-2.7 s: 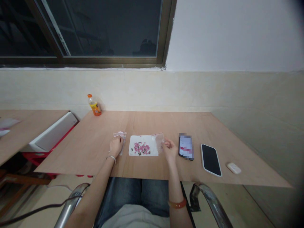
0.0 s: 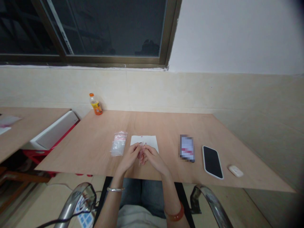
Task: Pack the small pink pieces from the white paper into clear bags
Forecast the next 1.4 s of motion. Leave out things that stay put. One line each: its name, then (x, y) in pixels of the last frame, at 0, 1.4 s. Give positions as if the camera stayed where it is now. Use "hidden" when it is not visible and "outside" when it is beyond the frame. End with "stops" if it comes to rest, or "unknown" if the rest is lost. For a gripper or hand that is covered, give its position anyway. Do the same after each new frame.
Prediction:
small clear zip bag with pink pieces: (143, 154) (144, 145)

